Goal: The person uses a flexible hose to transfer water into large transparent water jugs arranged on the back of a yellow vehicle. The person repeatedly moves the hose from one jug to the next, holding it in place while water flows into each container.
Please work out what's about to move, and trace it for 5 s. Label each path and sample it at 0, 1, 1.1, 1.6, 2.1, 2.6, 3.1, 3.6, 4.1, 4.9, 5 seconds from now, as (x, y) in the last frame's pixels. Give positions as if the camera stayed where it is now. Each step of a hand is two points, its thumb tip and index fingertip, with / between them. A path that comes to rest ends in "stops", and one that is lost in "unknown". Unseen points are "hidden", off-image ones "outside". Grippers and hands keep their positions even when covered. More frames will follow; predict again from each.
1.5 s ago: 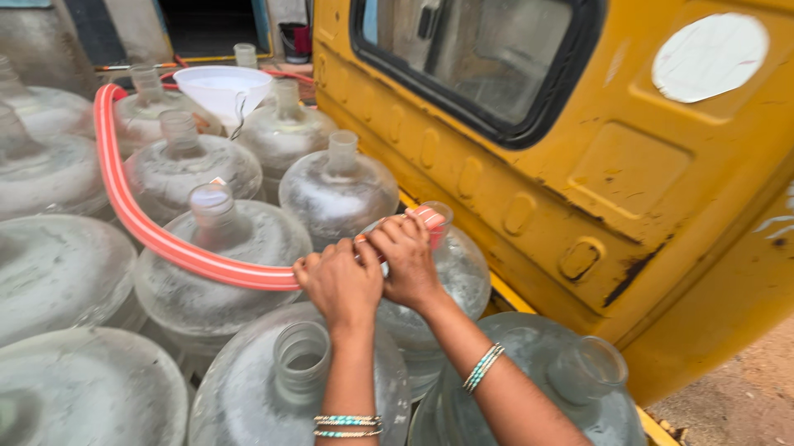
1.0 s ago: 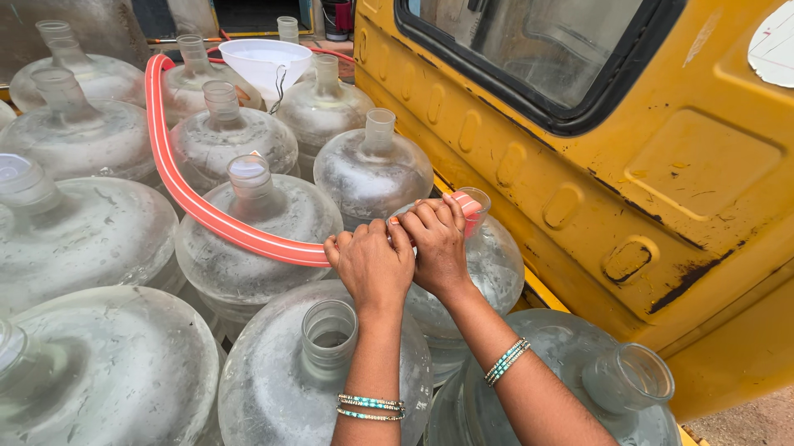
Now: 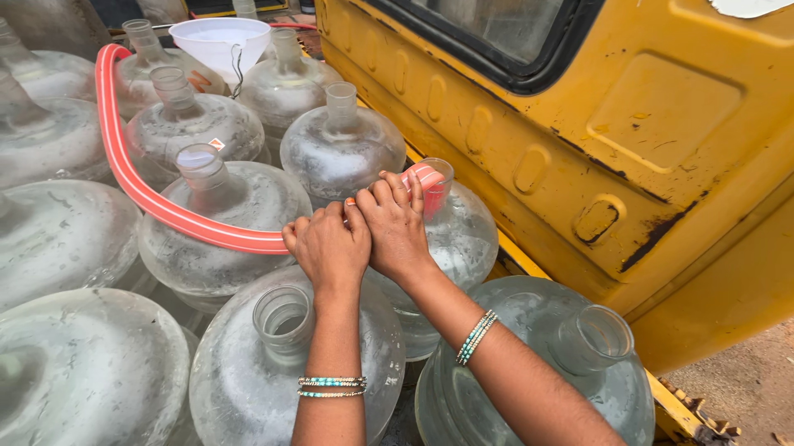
right hand: (351, 217)/(358, 205) (346, 209)/(356, 202) (345, 209)/(356, 201) (340, 205)/(350, 200) (345, 234)/(347, 196) (373, 251)/(351, 196) (362, 227)/(352, 198) (345, 207)/(353, 202) (343, 209)/(351, 202) (380, 216)/(361, 181) (384, 213)/(368, 174)

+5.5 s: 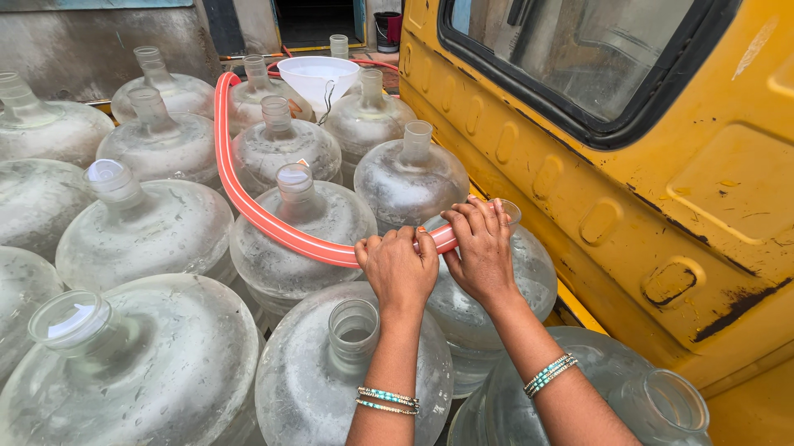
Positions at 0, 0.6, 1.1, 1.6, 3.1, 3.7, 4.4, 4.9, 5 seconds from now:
left hand: (420, 230)/(415, 242) (422, 225)/(417, 244) (422, 229)/(416, 245) (435, 239)/(419, 234) (373, 237)/(369, 260) stops
right hand: (445, 246)/(445, 210) (432, 253)/(428, 206) (431, 250)/(428, 224) stops

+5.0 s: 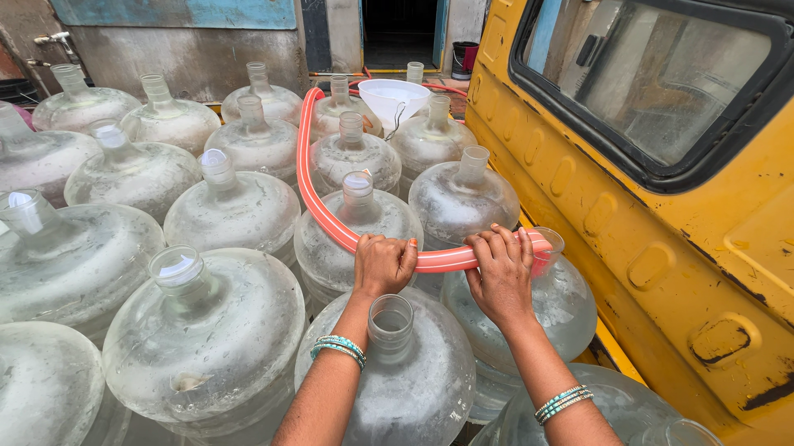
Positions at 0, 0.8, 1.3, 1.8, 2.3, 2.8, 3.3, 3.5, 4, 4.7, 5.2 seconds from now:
red hose with white stripes: (321, 216) (321, 215) (322, 216) (322, 217) (322, 216) (321, 213) (269, 145) (232, 136) (196, 190) (218, 256) (216, 248)
left hand: (414, 241)/(408, 263) (414, 241)/(408, 262) (414, 242)/(408, 263) (414, 242)/(407, 262) (414, 242)/(407, 263) (414, 241)/(408, 261) (338, 136)/(326, 165) (247, 106)/(243, 137) (278, 189)/(265, 218) (283, 263)/(286, 275) (280, 259)/(274, 260)
right hand: (469, 266)/(469, 240) (470, 265)/(469, 240) (470, 266)/(468, 240) (469, 266)/(468, 240) (469, 266)/(468, 239) (471, 264)/(469, 239) (408, 199)/(433, 175) (308, 195)/(344, 173) (305, 289)/(333, 265) (313, 314)/(325, 298) (306, 316)/(317, 292)

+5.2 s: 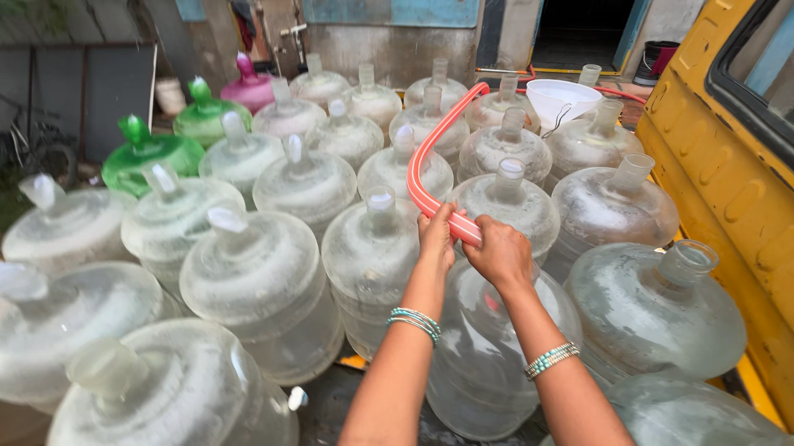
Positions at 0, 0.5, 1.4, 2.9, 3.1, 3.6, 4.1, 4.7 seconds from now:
red hose with white stripes: (414, 186) (408, 161) (405, 165) (409, 172) (416, 171) (433, 177) (447, 182) (444, 183)
left hand: (450, 205)/(442, 207) (439, 194)/(438, 191) (439, 199)/(439, 203) (431, 200)/(433, 198) (430, 201)/(430, 203) (428, 204)/(430, 211) (421, 210)/(424, 218) (418, 209)/(420, 214)
right hand: (468, 243)/(478, 230) (465, 237)/(477, 228) (471, 240)/(482, 230) (462, 235)/(470, 228) (459, 235)/(468, 228) (466, 231)/(468, 230) (465, 240)/(470, 239) (459, 241)/(465, 241)

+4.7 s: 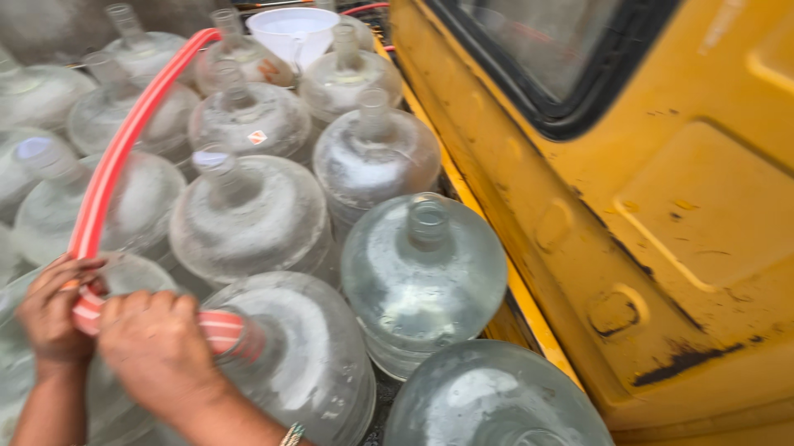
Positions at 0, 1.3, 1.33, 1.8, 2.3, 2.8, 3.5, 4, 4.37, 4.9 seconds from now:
red hose with white stripes: (86, 238) (60, 254) (62, 255) (73, 250) (128, 264) (64, 255) (53, 250) (47, 240) (38, 245) (67, 234)
left hand: (75, 285)/(96, 284) (103, 291)/(114, 282) (103, 293)/(114, 282) (86, 282)/(104, 283) (77, 253)/(81, 262) (91, 273)/(111, 278) (95, 285)/(114, 287) (104, 276)/(113, 273) (112, 277)/(119, 279) (138, 260)/(140, 262)
right hand: (132, 327)/(143, 323) (426, 204)/(448, 183) (425, 204)/(446, 183) (412, 202)/(442, 181) unknown

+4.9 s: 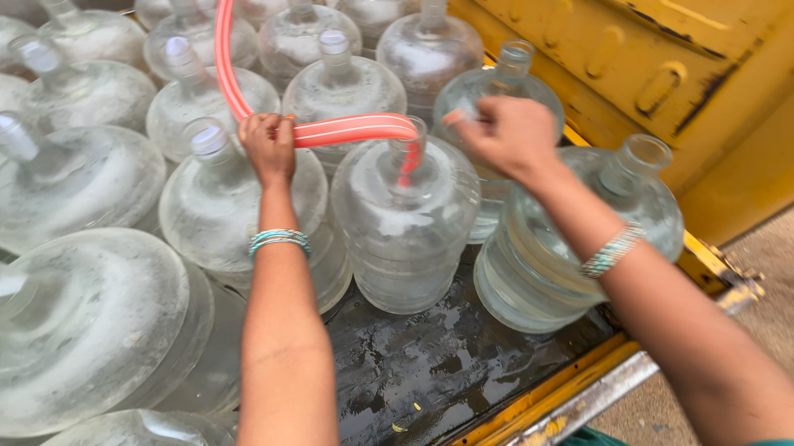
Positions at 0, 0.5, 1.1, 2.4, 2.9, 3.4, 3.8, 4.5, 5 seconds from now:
left hand: (288, 120)/(284, 127) (296, 125)/(294, 131) (295, 122)/(292, 131) (299, 120)/(303, 127) (296, 125)/(296, 126) stops
right hand: (452, 125)/(477, 121) (330, 209)/(319, 181) (341, 169)/(327, 130) (347, 146)/(353, 135) (343, 142)/(350, 131) (344, 143)/(351, 134) (343, 150)/(352, 137) (337, 144)/(337, 139) (335, 147)/(335, 142)

